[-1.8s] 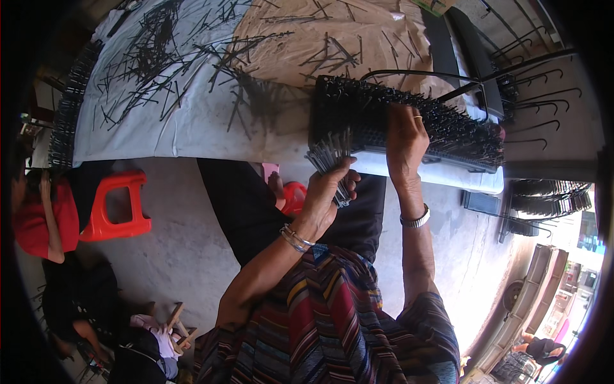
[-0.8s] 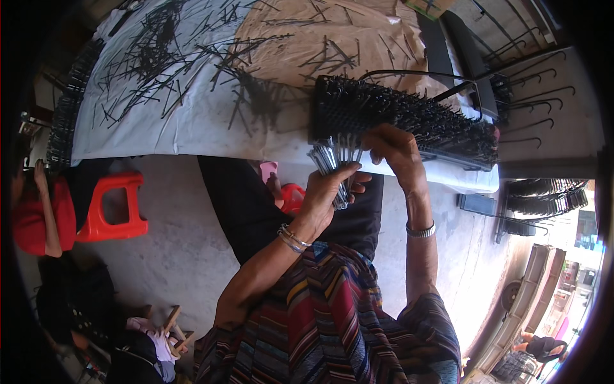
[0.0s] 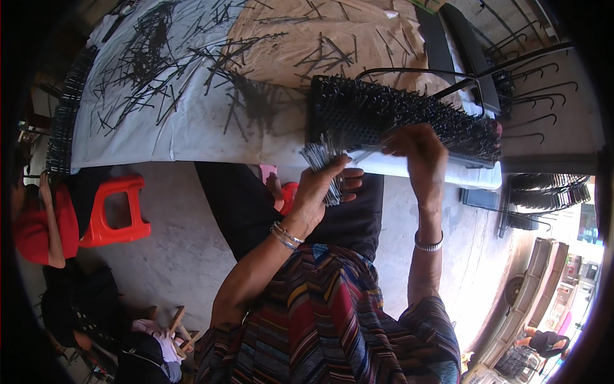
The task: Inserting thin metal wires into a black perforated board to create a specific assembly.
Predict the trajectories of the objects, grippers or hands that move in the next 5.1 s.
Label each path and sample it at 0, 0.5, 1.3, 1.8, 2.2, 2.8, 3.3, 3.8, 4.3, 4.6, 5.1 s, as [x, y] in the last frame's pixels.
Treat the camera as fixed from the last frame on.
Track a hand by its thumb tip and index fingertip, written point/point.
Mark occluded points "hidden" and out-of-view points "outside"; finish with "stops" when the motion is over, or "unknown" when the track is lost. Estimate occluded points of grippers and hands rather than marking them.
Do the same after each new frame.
bundle of thin metal wires: [324, 164] [331, 160] [329, 162] [332, 170] [325, 165] [332, 169] [328, 164] [328, 166] [340, 175] [330, 168] [330, 170]
left hand: [345, 158]/[350, 162] [350, 156]/[353, 159] [345, 161]/[352, 161] [354, 167]/[357, 168] [349, 165]/[352, 166] [350, 168]/[356, 171] [348, 163]/[355, 164] [346, 165]/[355, 169] [362, 177]/[369, 184] [351, 165]/[360, 170] [344, 163]/[352, 170]
right hand: [400, 137]/[399, 135] [405, 123]/[407, 122] [393, 117]/[392, 113] [368, 149]/[365, 145] [407, 138]/[405, 136] [393, 130]/[391, 121] [409, 148]/[411, 144] [410, 128]/[411, 123] [381, 156]/[380, 150] [417, 151]/[418, 148] [414, 140]/[416, 136]

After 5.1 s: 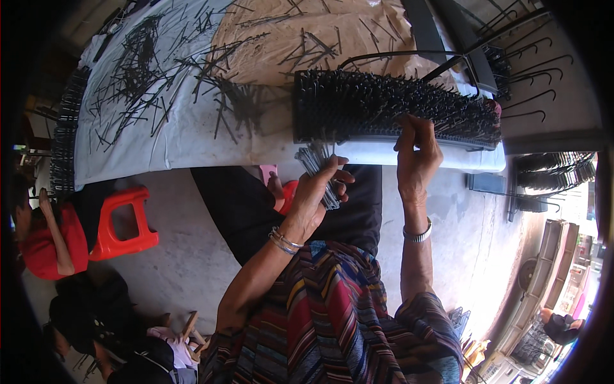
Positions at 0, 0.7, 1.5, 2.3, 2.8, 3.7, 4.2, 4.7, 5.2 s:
left hand: [334, 156]/[344, 163] [351, 169]/[360, 173] [350, 169]/[359, 170] [332, 150]/[341, 157] [341, 156]/[351, 162] [330, 151]/[342, 156] [336, 154]/[343, 161] [330, 146]/[341, 150] [330, 154]/[339, 159]
right hand: [404, 126]/[405, 122] [404, 119]/[402, 118] [372, 151]/[370, 151] [380, 97]/[381, 96] [369, 102]/[370, 95] [387, 98]/[385, 94] [367, 108]/[368, 100] [392, 109]/[393, 108] [371, 103]/[372, 98]

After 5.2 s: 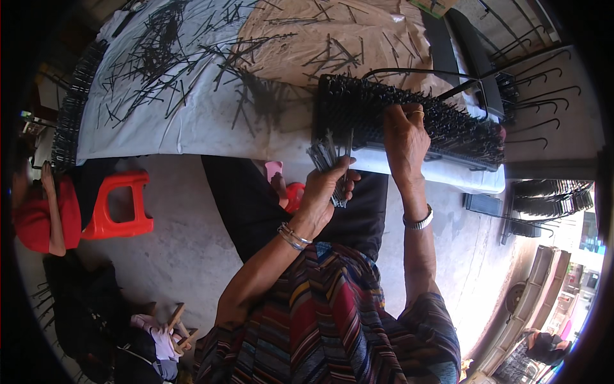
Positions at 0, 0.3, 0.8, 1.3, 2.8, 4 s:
bundle of thin metal wires: [329, 160] [336, 164] [332, 162] [332, 165] [335, 168] [339, 169]
left hand: [345, 158]/[352, 164] [355, 165]/[360, 171] [348, 161]/[355, 162] [353, 167]/[357, 169] [356, 168]/[361, 172] [364, 173]/[366, 177]
right hand: [389, 114]/[390, 109] [373, 140]/[370, 137] [407, 124]/[409, 120] [402, 130]/[402, 125] [412, 130]/[414, 126] [387, 147]/[386, 143]

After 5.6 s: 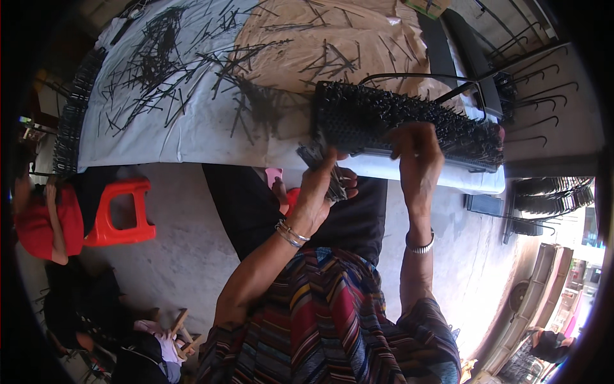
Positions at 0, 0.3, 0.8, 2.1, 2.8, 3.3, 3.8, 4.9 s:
bundle of thin metal wires: [320, 167] [327, 161] [327, 164] [330, 166] [333, 167] [331, 163] [330, 166] [333, 160]
left hand: [335, 149]/[347, 159] [343, 157]/[350, 162] [342, 160]/[351, 164] [348, 166]/[355, 171] [355, 168]/[361, 172] [348, 163]/[355, 167] [347, 163]/[356, 168] [346, 156]/[356, 163]
right hand: [396, 138]/[394, 137] [398, 112]/[397, 109] [394, 117]/[393, 113] [387, 117]/[387, 114] [378, 137]/[377, 136] [401, 116]/[404, 115] [382, 113]/[383, 110] [410, 131]/[408, 128]

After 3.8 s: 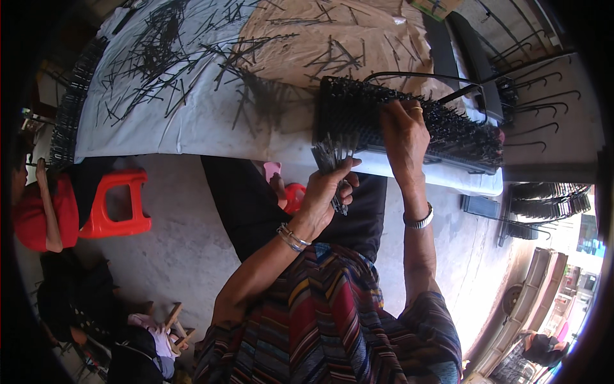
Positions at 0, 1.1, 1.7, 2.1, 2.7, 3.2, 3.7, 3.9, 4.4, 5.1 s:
bundle of thin metal wires: [332, 162] [334, 156] [329, 162] [328, 164] [333, 167] [329, 167] [330, 165] [329, 162] [275, 136] [214, 112]
left hand: [348, 159]/[357, 165] [348, 152]/[357, 160] [345, 159]/[352, 162] [342, 161]/[351, 166] [352, 167]/[363, 175] [352, 167]/[360, 172] [347, 162]/[358, 169] [346, 161]/[358, 171] [284, 127]/[299, 140] [224, 101]/[233, 106]
right hand: [385, 111]/[386, 108] [413, 130]/[411, 127] [405, 128]/[403, 125] [399, 124]/[398, 122] [386, 136]/[388, 123] [417, 135]/[414, 132] [408, 131]/[406, 126] [399, 132]/[399, 125] [400, 128]/[400, 118] [324, 152]/[320, 152]

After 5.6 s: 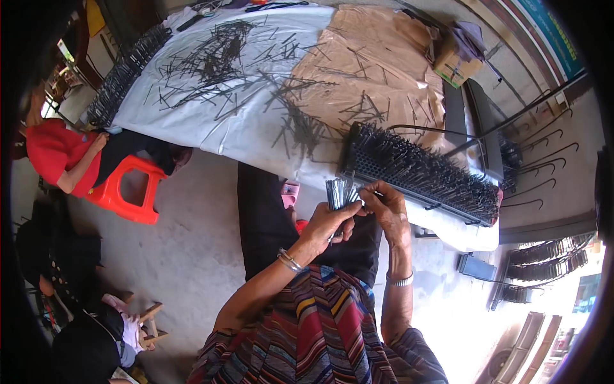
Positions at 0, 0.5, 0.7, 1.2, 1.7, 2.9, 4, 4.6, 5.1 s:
bundle of thin metal wires: [339, 198] [325, 198] [323, 202] [326, 194] [340, 193] [333, 175] [341, 184] [338, 187] [344, 186]
left hand: [357, 202]/[362, 213] [341, 194]/[347, 201] [335, 195]/[340, 200] [340, 191]/[351, 202] [357, 194]/[367, 203] [346, 170]/[354, 184] [352, 181]/[363, 193] [354, 186]/[361, 194] [360, 186]/[368, 194]
right hand: [364, 192]/[362, 193] [398, 167]/[402, 164] [388, 146]/[392, 143] [373, 142]/[375, 139] [363, 180]/[363, 179] [374, 144]/[373, 139] [398, 138]/[402, 135] [381, 133]/[382, 130] [383, 137]/[382, 132]

